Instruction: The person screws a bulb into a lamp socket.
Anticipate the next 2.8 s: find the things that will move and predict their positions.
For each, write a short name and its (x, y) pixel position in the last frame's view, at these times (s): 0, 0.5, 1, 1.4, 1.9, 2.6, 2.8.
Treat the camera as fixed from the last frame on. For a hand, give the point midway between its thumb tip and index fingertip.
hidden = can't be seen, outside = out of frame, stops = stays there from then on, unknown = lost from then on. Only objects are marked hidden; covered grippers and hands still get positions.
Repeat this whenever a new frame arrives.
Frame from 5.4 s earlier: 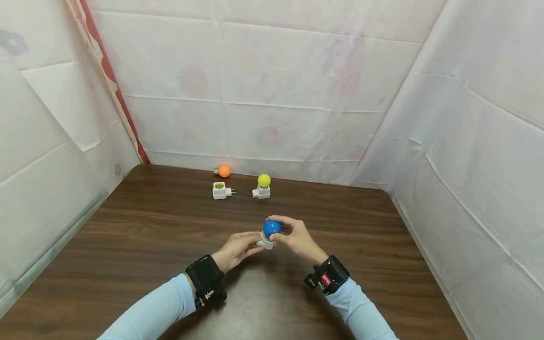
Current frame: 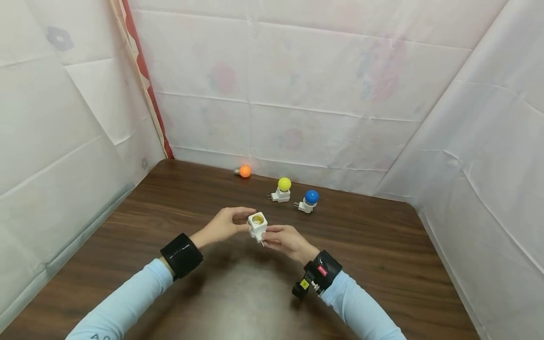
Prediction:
white plug-in lamp socket: (258, 226) (261, 232) (264, 244) (265, 246) (267, 229) (248, 226) (235, 227)
left hand: (247, 222) (252, 232) (255, 240) (257, 240) (250, 228) (231, 227) (219, 226)
right hand: (255, 235) (256, 242) (263, 236) (262, 240) (265, 231) (254, 217) (247, 199)

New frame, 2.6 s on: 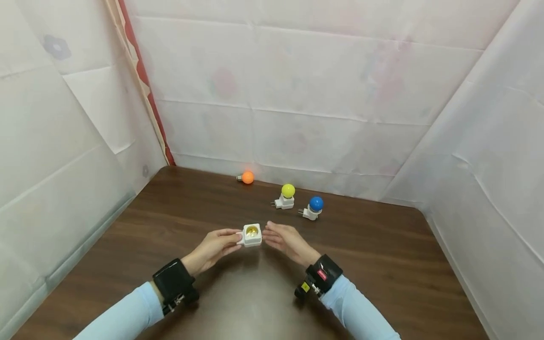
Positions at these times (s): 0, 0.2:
white plug-in lamp socket: (252, 235) (238, 236)
left hand: (234, 236) (222, 236)
right hand: (257, 225) (249, 206)

